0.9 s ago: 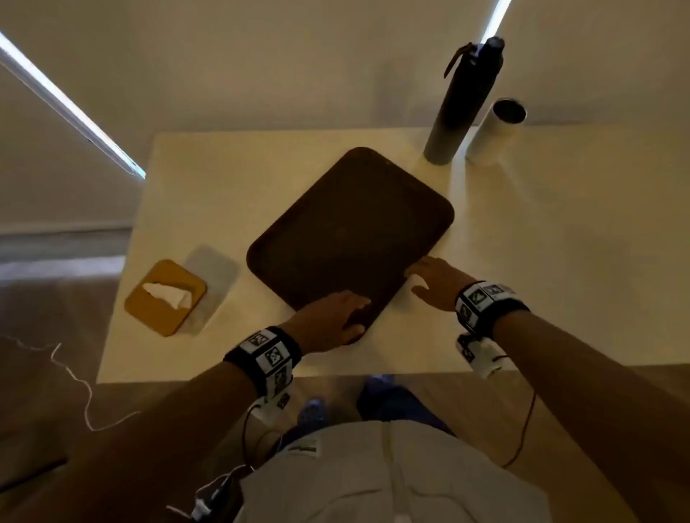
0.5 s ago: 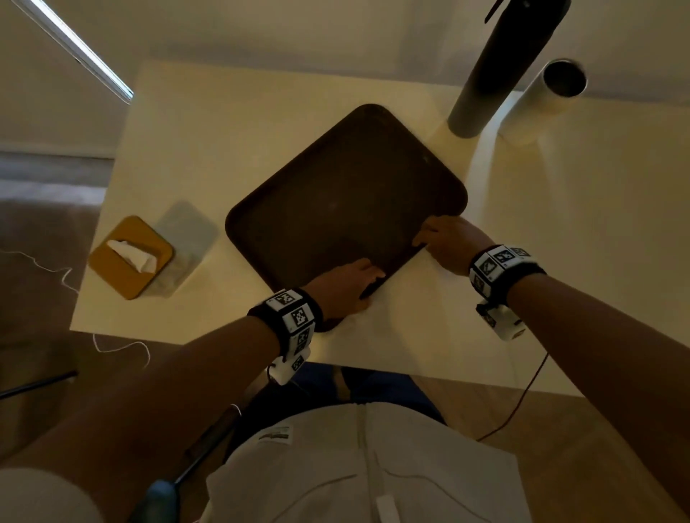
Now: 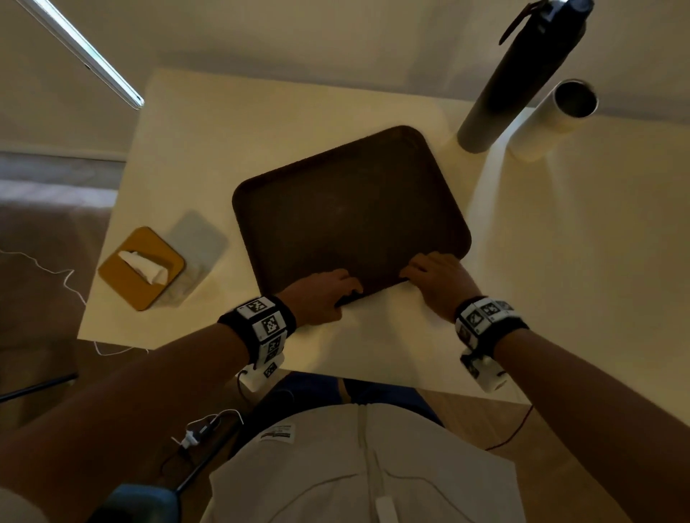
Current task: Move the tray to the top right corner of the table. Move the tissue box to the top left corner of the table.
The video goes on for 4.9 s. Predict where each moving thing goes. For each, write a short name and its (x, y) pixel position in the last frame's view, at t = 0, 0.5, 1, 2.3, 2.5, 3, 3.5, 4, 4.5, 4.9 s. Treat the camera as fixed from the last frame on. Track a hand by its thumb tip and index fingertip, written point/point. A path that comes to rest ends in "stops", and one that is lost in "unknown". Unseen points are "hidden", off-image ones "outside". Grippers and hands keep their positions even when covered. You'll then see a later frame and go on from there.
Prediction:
dark brown tray: (351, 219) (353, 216) (353, 219) (342, 164) stops
tissue box with wooden lid: (142, 269) (142, 269) (142, 269) (142, 269) (142, 269) (142, 269) (142, 269) (142, 269) (149, 269) (146, 200)
left hand: (339, 309)/(359, 290) (307, 291)/(322, 274) (286, 289)/(247, 231) (273, 224)/(244, 173) (273, 225)/(244, 175) (272, 216)/(245, 175) (194, 287)/(178, 255) (130, 315)/(118, 252) (132, 299)/(136, 244) (130, 234)/(130, 183)
right hand: (433, 280)/(406, 273) (387, 297)/(380, 285) (403, 292)/(452, 249) (391, 239)/(436, 204) (390, 240)/(434, 204) (390, 238)/(435, 200) (304, 258)/(305, 222) (179, 309)/(194, 242) (169, 299)/(186, 249) (171, 231)/(183, 185)

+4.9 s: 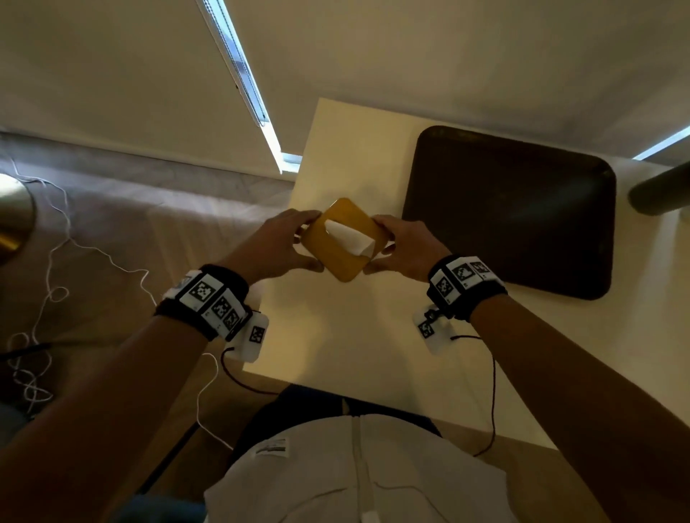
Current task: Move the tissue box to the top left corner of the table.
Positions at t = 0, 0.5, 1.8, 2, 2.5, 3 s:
tissue box with wooden lid: (345, 239) (345, 132) (356, 123) (364, 118) stops
left hand: (322, 271)/(319, 217) (322, 162)/(320, 115) (343, 147)/(346, 104) (350, 142)/(344, 96) (341, 146)/(334, 100) (341, 144)/(334, 100)
right hand: (366, 273)/(369, 223) (359, 165)/(368, 125) (349, 160)/(393, 125) (364, 154)/(399, 117) (361, 156)/(386, 117) (365, 155)/(391, 114)

